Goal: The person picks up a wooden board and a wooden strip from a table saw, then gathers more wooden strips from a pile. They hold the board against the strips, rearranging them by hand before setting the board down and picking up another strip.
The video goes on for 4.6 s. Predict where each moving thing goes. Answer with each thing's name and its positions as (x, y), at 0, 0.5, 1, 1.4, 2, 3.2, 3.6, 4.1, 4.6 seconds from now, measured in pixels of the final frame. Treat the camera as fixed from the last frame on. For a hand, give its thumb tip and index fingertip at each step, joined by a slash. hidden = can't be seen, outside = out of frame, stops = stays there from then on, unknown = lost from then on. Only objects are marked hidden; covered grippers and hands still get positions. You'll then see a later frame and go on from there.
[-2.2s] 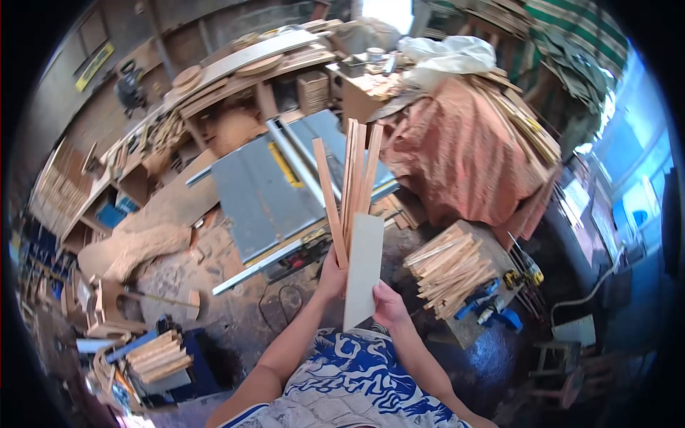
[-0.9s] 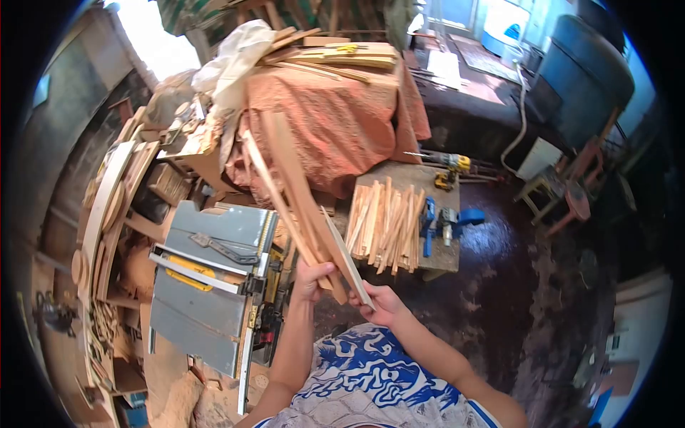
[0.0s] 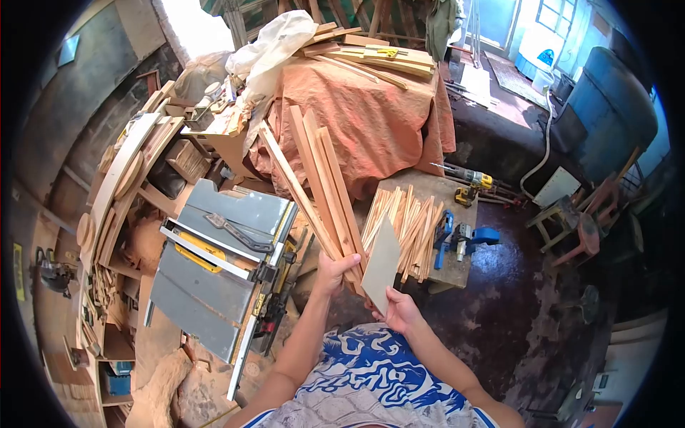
pale rectangular plywood board: (381, 264) (372, 273) (416, 194) (417, 184) (424, 187) (454, 283) (464, 261) (435, 235) (417, 238)
bundle of grooved wooden strips: (324, 203) (328, 204) (346, 201) (350, 203) (359, 201) (369, 182) (401, 178) (377, 182) (366, 186)
left hand: (359, 255)/(355, 235) (356, 254)/(351, 234) (363, 251)/(358, 237) (364, 252)/(360, 238) (370, 248)/(366, 234) (381, 201)/(376, 194) (408, 201)/(408, 200) (393, 211)/(390, 209) (380, 213)/(379, 209)
right hand: (388, 284)/(371, 285) (384, 286)/(372, 288) (432, 216)/(449, 188) (436, 205)/(452, 176) (439, 206)/(459, 178) (472, 295)/(470, 265) (475, 278)/(485, 254) (450, 253)/(462, 228) (434, 262)/(445, 231)

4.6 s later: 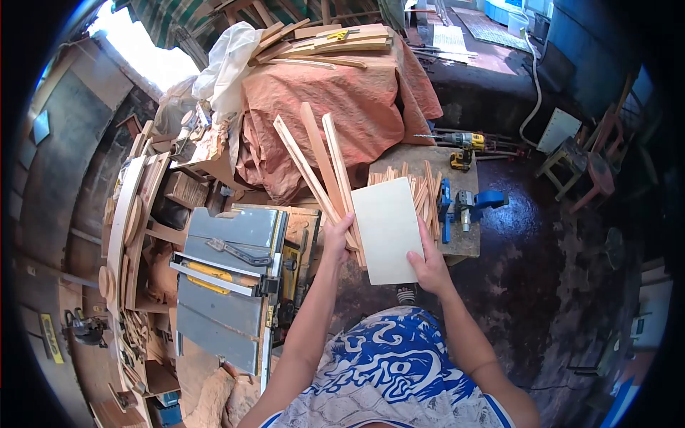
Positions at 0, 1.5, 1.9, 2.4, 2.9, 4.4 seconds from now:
pale rectangular plywood board: (389, 230) (383, 162) (416, 253) (462, 244) (408, 207) (423, 210)
bundle of grooved wooden strips: (330, 185) (337, 191) (343, 185) (381, 162) (357, 172) (380, 208)
left hand: (350, 210)/(350, 204) (359, 227)/(355, 214) (361, 206)/(357, 202) (392, 187)/(395, 184) (370, 211)/(365, 200) (395, 228)/(392, 220)
right hand: (413, 252)/(420, 215) (406, 177)/(415, 141) (441, 257)/(438, 222) (478, 260)/(483, 229) (431, 229)/(440, 195) (439, 218)/(445, 188)

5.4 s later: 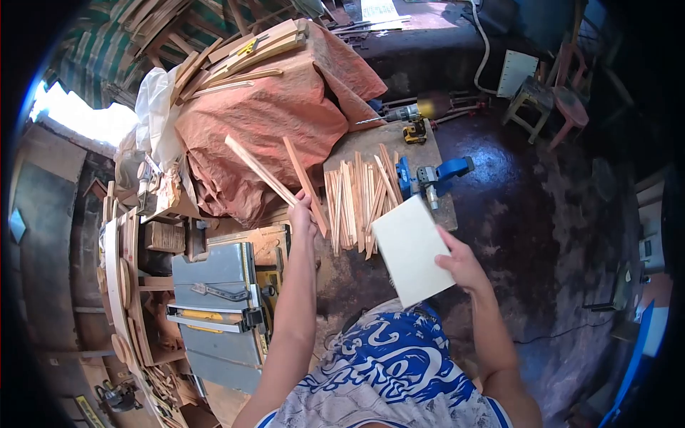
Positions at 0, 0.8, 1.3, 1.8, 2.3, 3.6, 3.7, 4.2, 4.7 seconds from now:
pale rectangular plywood board: (414, 250) (335, 161) (318, 168) (369, 265) (407, 253) (333, 392) (332, 394) (332, 401) (337, 403)
bundle of grooved wooden strips: (287, 187) (317, 199) (310, 209) (310, 212) hidden hidden hidden hidden hidden
left hand: (313, 192)/(312, 186) (320, 232)/(335, 226) (314, 239)/(326, 238) (319, 222)/(329, 219) (332, 295)/(337, 295) outside outside outside outside
right hand: (438, 256)/(437, 224) (358, 173)/(365, 139) (335, 173)/(340, 140) (387, 257)/(375, 229) (418, 249)/(407, 225) (337, 390)/(314, 384) (335, 393)/(313, 387) (336, 400)/(313, 394) (341, 402)/(318, 397)

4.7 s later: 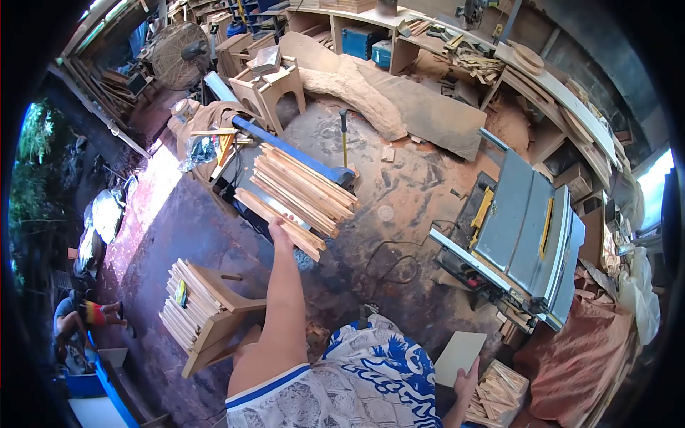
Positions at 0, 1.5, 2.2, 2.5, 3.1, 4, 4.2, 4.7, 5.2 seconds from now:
pale rectangular plywood board: (459, 358) (564, 399) (559, 403) (560, 401) (573, 399) (554, 417) (550, 418) (566, 415) (565, 418)
bundle of mitred wooden strips: (280, 224) (545, 380) (552, 374) (552, 368) (552, 373) (547, 386) (546, 387) (566, 383) (606, 319)
left hand: (280, 215)/(284, 211) (536, 392)/(538, 385) (544, 384)/(545, 378) (546, 378)/(546, 373) (545, 383)/(544, 378) (542, 396)/(542, 391) (542, 396)/(542, 391) (561, 393)/(563, 386) (611, 321)/(614, 312)
right hand: (462, 369)/(481, 353) (556, 412)/(565, 407) (548, 417)/(556, 413) (549, 415)/(556, 412) (561, 413)/(570, 412) outside/(553, 427) outside (552, 423)/(564, 427) outside/(572, 422)

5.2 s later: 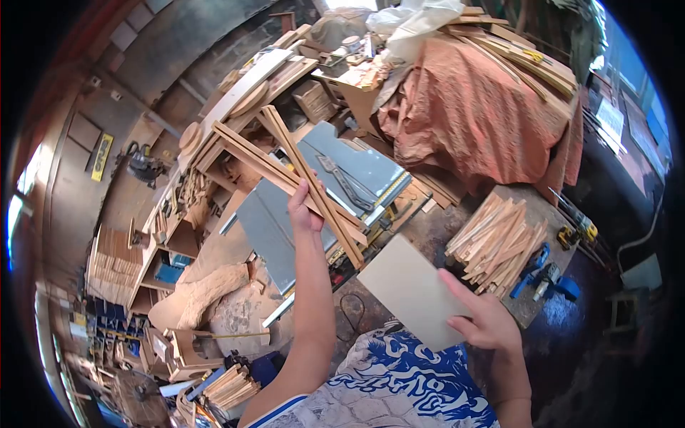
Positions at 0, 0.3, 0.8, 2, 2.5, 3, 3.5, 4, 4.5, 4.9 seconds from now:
pale rectangular plywood board: (415, 292) (396, 162) (390, 149) (477, 199) (438, 291) (501, 336) (525, 304) (522, 213) (483, 293) (524, 330)
bundle of mitred wooden strips: (302, 189) (328, 207) (337, 215) (418, 219) (340, 183) (477, 215) (487, 242) (466, 241) (431, 217) (494, 224)
left hand: (305, 179)/(303, 165) (337, 218)/(339, 192) (353, 232)/(354, 200) (434, 244)/(428, 212) (355, 180)/(347, 163) (483, 224)/(479, 215) (494, 242)/(497, 248) (474, 249)/(477, 248) (442, 209)/(446, 212) (506, 220)/(503, 221)
right hand: (455, 314)/(448, 261) (429, 216)/(458, 148) (418, 193)/(444, 125) (493, 225)/(517, 182) (469, 314)/(465, 264) (508, 344)/(523, 320) (525, 325)/(547, 302) (530, 236)/(554, 209) (500, 311)/(510, 273) (531, 346)/(549, 319)

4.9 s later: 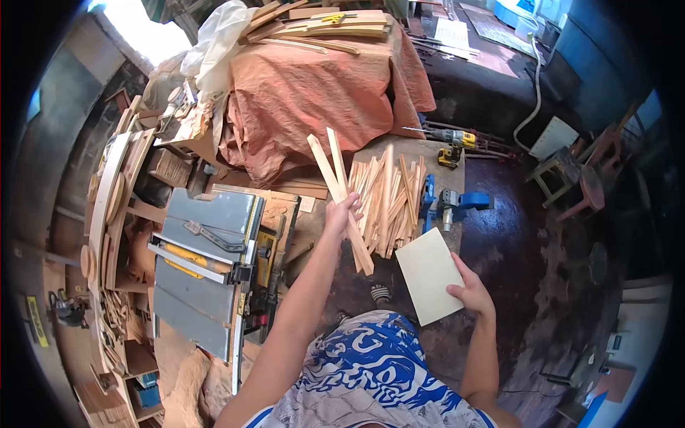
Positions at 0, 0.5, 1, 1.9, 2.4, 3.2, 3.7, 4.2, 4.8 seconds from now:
pale rectangular plywood board: (431, 276) (365, 199) (325, 198) (344, 201) (275, 178) (247, 173) (243, 166) (255, 180) (255, 186)
bundle of mitred wooden strips: (342, 201) (322, 233) (310, 240) (320, 233) (286, 240) (285, 245) (292, 253) (290, 249) (284, 246)
left hand: (351, 192)/(352, 193) (326, 224)/(335, 219) (318, 233)/(323, 224) (316, 219)/(332, 213) (286, 232)/(291, 225) (280, 231)/(290, 226) (284, 234)/(299, 223) (287, 233)/(292, 227) (282, 229)/(286, 224)
right hand: (449, 287)/(452, 251) (385, 219)/(397, 179) (347, 215)/(352, 172) (366, 220)/(360, 173) (302, 196)/(294, 146) (281, 201)/(263, 145) (278, 212)/(257, 150) (285, 198)/(269, 143) (284, 202)/(266, 147)

